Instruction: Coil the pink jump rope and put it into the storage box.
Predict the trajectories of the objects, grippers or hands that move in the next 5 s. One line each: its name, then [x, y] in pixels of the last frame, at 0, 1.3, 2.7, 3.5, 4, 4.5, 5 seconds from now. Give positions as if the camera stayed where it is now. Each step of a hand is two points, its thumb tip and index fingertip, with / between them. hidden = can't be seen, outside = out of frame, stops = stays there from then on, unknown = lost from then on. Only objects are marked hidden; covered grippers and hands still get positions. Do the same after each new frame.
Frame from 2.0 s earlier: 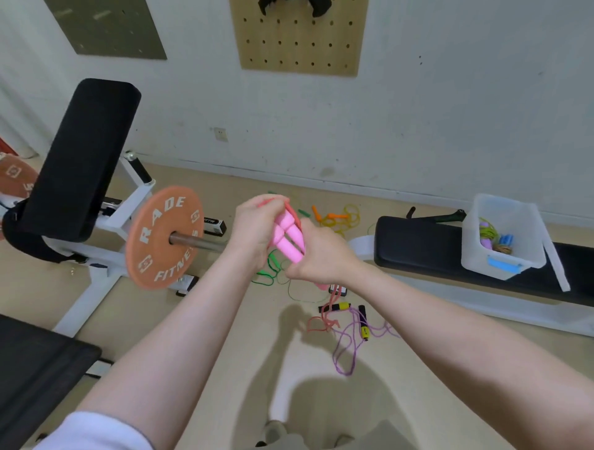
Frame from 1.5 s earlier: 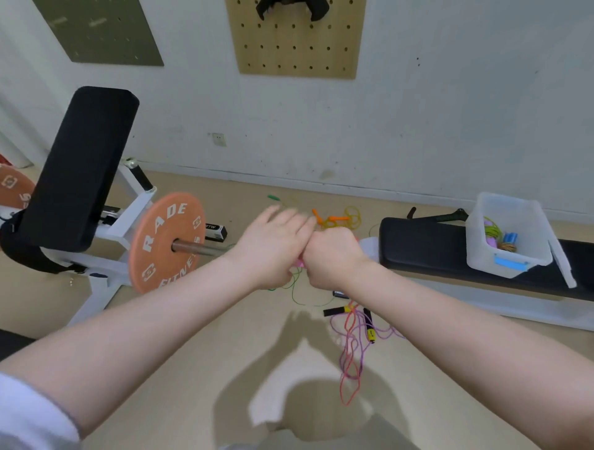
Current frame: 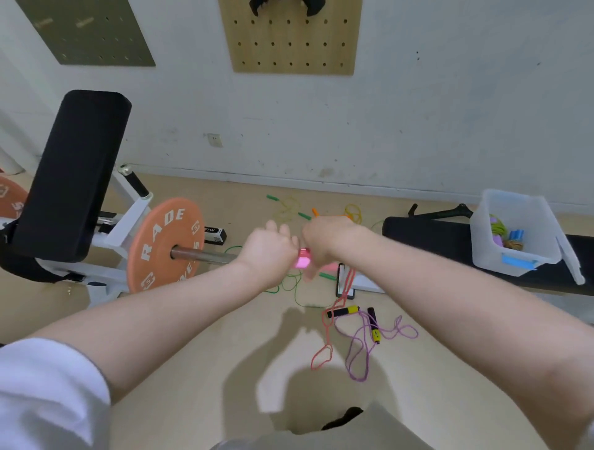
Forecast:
pink jump rope with red cord: [303, 259] [296, 229] [323, 241] [353, 246] [370, 275] [358, 242] [369, 261]
left hand: [275, 249]/[284, 236] [287, 239]/[277, 243] [312, 268]/[312, 260] [333, 264]/[332, 255] [354, 293]/[376, 250] [345, 264]/[338, 249] [352, 282]/[372, 223]
right hand: [303, 270]/[315, 247] [302, 241]/[302, 258] [338, 267]/[358, 275] [366, 255]/[386, 275] [389, 265]/[399, 274] [369, 220]/[383, 228] [346, 264]/[343, 272]

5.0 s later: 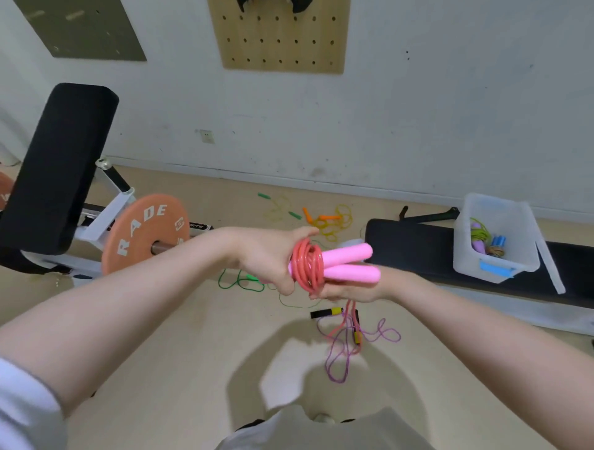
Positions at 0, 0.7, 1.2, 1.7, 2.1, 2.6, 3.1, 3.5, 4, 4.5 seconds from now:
pink jump rope with red cord: [311, 265] [304, 229] [323, 280] [314, 254] [328, 253] [321, 213] [309, 226] [312, 239] [310, 236] [312, 245]
left hand: [286, 286]/[318, 226] [302, 251]/[295, 218] [297, 300]/[332, 243] [300, 262]/[299, 251] [316, 271]/[313, 231] [329, 216]/[316, 200] [329, 228]/[301, 206] [328, 243]/[320, 223] [322, 224]/[308, 226] [332, 240]/[313, 226]
right hand: [287, 267]/[288, 275] [297, 245]/[304, 258] [344, 286]/[343, 289] [307, 262]/[303, 233] [311, 273]/[320, 251] [336, 219]/[336, 220] [310, 245]/[310, 239] [327, 248]/[352, 248] [319, 233]/[340, 248] [327, 240]/[335, 240]

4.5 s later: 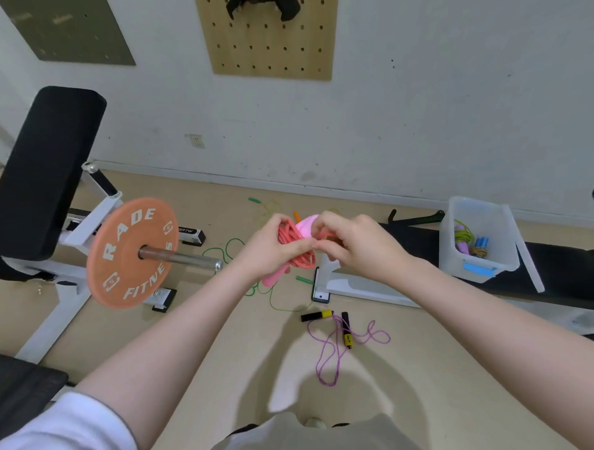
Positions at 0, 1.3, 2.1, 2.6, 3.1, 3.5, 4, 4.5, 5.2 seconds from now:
pink jump rope with red cord: [296, 245] [311, 235] [306, 237] [298, 230] [296, 225] [271, 250] [278, 230] [286, 194] [450, 180]
left hand: [316, 240]/[298, 226] [314, 216]/[318, 211] [315, 224]/[308, 230] [314, 220]/[293, 218] [313, 230]/[282, 213] [274, 227]/[264, 248] [266, 198]/[299, 218] [295, 190]/[297, 203] [428, 187]/[438, 194]
right hand: [311, 239]/[318, 239] [340, 181]/[332, 188] [329, 203]/[313, 203] [326, 204]/[323, 197] [324, 228]/[327, 201] [298, 253]/[290, 249] [320, 241]/[313, 237] [305, 213]/[302, 207] [428, 193]/[432, 196]

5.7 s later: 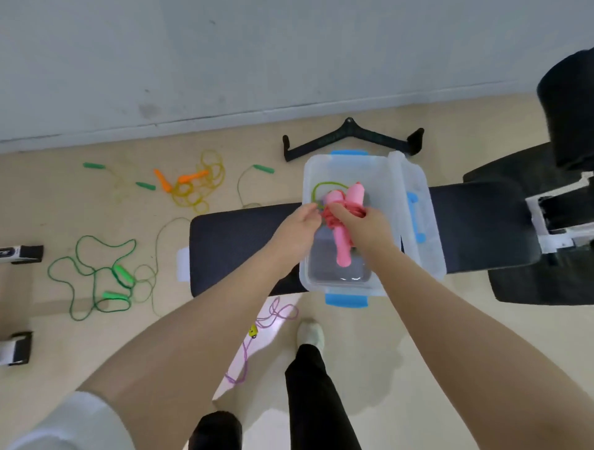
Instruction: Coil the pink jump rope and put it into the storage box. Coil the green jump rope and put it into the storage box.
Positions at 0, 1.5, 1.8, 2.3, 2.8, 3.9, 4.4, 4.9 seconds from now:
pink jump rope with red cord: [343, 217] [339, 191] stops
dark green jump rope with bright green handles: [97, 276] [97, 276] [97, 276] [97, 276] [97, 276] outside outside outside
left hand: [318, 212]/[321, 203] outside outside outside/[6, 285] [96, 268]/[107, 262] outside outside outside
right hand: [329, 207]/[334, 218] outside outside [85, 295]/[87, 301] [124, 275]/[129, 274] outside outside outside

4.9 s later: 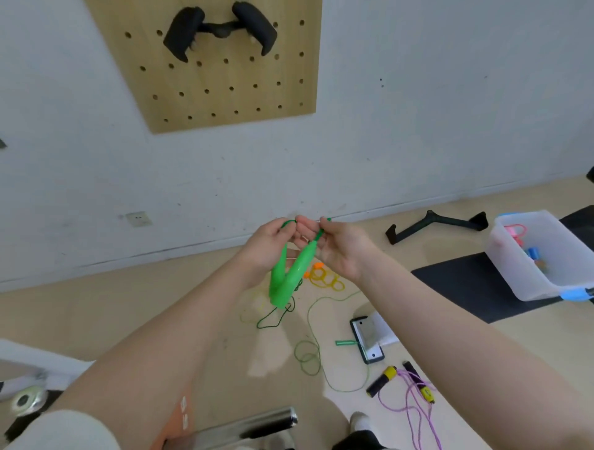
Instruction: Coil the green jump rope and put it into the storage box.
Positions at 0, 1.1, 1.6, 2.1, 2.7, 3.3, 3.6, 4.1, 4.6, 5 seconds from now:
dark green jump rope with bright green handles: [291, 272] [386, 241] [414, 244] [444, 299] [370, 247] [439, 251] [395, 250] [461, 256] [383, 271] [465, 252]
left hand: [294, 224]/[303, 234] [365, 202]/[365, 190] [401, 231]/[408, 221] [414, 304]/[411, 295] [347, 255]/[341, 251] [435, 262]/[426, 253] [376, 261]/[369, 239] [432, 254]/[440, 197] [350, 274]/[346, 235] [445, 267]/[430, 203]
right hand: [320, 224]/[302, 225] [394, 249]/[379, 247] [414, 262]/[412, 246] [452, 313]/[453, 292] [397, 296]/[396, 309] [415, 243]/[434, 253] [399, 274]/[398, 293] [432, 229]/[443, 240] [408, 285]/[411, 299] [437, 246]/[466, 248]

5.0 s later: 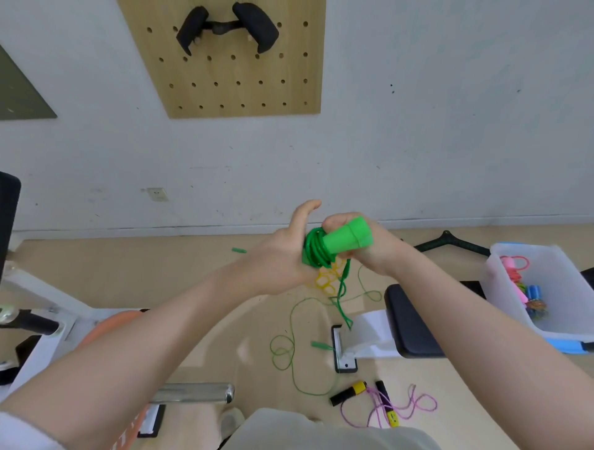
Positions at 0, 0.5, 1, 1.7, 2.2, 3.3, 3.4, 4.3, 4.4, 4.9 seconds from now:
dark green jump rope with bright green handles: [323, 246] [312, 239] [336, 270] [281, 261] [302, 238] [302, 239] [295, 236] [308, 278] [313, 279] [320, 292]
left hand: [316, 261]/[318, 197] [309, 262]/[309, 225] [323, 278]/[320, 276] [273, 270]/[269, 245] [310, 254]/[305, 214] [310, 267]/[310, 228] [303, 260]/[303, 241] [316, 308]/[333, 238] [320, 310]/[345, 258] [324, 319]/[341, 270]
right hand: [316, 240]/[331, 244] [323, 246]/[323, 273] [324, 238]/[333, 251] [299, 266]/[317, 271] [313, 245]/[313, 266] [310, 245]/[304, 254] [309, 254]/[308, 261] [310, 246]/[318, 301] [309, 250]/[324, 306] [316, 292]/[332, 326]

